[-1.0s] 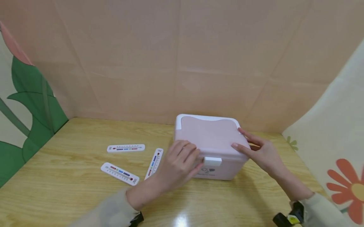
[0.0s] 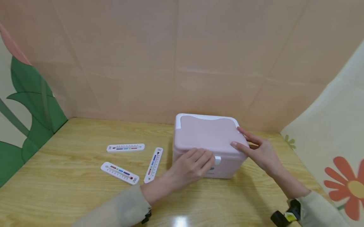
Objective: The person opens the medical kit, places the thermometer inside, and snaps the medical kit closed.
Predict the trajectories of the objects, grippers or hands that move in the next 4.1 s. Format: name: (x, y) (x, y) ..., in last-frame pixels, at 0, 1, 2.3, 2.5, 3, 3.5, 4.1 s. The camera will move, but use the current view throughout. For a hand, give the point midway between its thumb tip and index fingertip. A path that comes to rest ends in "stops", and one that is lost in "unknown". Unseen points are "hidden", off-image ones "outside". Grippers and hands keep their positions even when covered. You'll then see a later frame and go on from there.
left hand: (216, 158) (215, 156) (219, 166) (219, 169) (218, 171) stops

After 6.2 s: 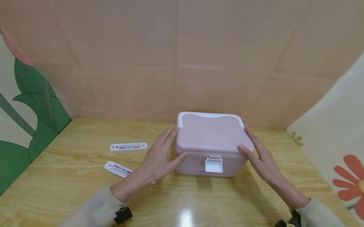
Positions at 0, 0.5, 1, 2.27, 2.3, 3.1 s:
right hand: (250, 136) (252, 144) stops

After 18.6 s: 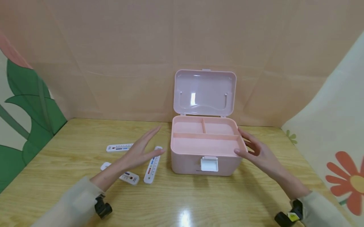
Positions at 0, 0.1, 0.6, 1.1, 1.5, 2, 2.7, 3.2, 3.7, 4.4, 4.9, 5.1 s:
white thermometer: (153, 165) (153, 165) (153, 165) (153, 165) (154, 163) (154, 163) (155, 164) (156, 163) (157, 162) (155, 158) (151, 156) (148, 153)
left hand: (169, 137) (167, 139) (163, 148) (161, 156) (162, 165) (162, 166) (162, 168) (161, 166) (161, 167) (157, 162) (153, 158) (153, 156)

